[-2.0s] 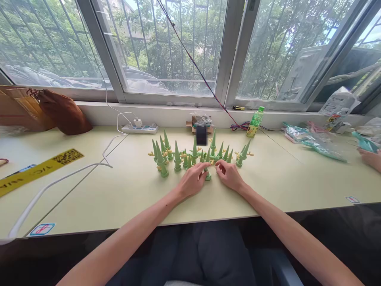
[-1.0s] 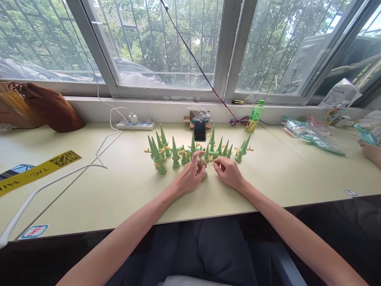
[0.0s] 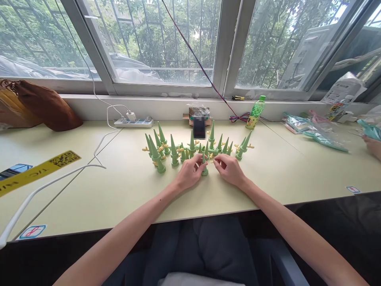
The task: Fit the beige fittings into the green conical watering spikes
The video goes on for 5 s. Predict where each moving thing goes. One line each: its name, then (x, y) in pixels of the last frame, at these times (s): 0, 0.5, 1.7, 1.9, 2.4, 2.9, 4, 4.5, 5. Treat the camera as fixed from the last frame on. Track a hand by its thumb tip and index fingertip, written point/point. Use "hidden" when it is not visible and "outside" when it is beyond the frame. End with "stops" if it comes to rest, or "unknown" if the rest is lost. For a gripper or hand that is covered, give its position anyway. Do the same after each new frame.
left hand: (207, 163)/(208, 161) (209, 167)/(205, 169) (207, 164)/(205, 166) (206, 164)/(203, 166) (207, 163)/(202, 167) (208, 166)/(204, 168) (209, 166)/(213, 162) (209, 159)/(206, 158) (211, 167)/(208, 162)

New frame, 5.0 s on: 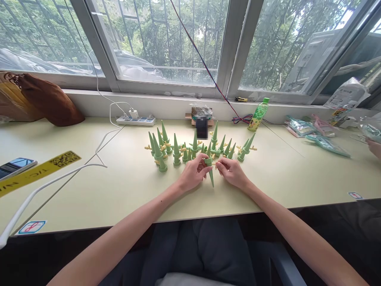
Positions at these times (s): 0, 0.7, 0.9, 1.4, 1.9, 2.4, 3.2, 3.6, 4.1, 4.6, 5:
green conical watering spike: (210, 169) (212, 160) (214, 157) (213, 168) (211, 166) (213, 159) (213, 169) (213, 168) (212, 167) (213, 162) (212, 169)
left hand: (213, 168)/(210, 162) (212, 166)/(210, 157) (207, 157)/(207, 171) (212, 163)/(208, 174) (212, 173)/(208, 175) (208, 158)/(207, 168) (214, 171)/(208, 172) (213, 172)/(206, 170) (208, 170)/(210, 169) (210, 162)/(207, 163) (212, 162)/(208, 177)

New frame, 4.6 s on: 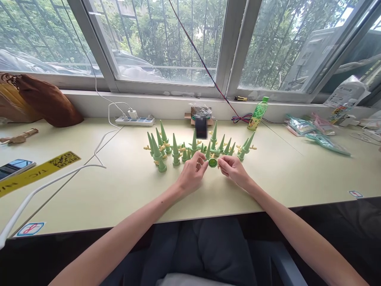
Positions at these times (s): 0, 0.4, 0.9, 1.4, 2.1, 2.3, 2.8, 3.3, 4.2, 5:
green conical watering spike: (213, 162) (212, 168) (210, 166) (213, 169) (211, 162) (212, 164) (212, 169) (213, 167) (211, 163) (211, 171)
left hand: (209, 162)/(206, 162) (212, 162)/(208, 177) (214, 171)/(207, 172) (211, 171)/(214, 169) (216, 169)/(210, 172) (213, 164)/(214, 174) (217, 170)/(209, 175) (217, 171)/(208, 174) (214, 166)/(214, 165) (212, 160)/(209, 167)

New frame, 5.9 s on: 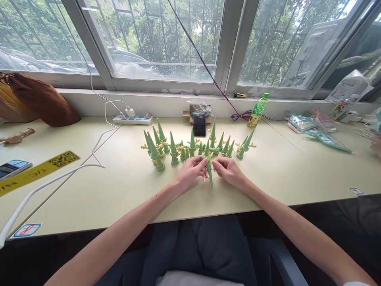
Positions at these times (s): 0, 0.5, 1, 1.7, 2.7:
green conical watering spike: (210, 170) (206, 174) (203, 177) stops
small beige valve fitting: (214, 166) (211, 167) (208, 172) stops
left hand: (211, 159)/(209, 166) (211, 161)/(208, 164) (206, 164)/(205, 167) stops
right hand: (213, 162)/(217, 172) (216, 156)/(217, 163) (218, 159)/(215, 154) (225, 159)/(223, 155) (222, 160)/(222, 161)

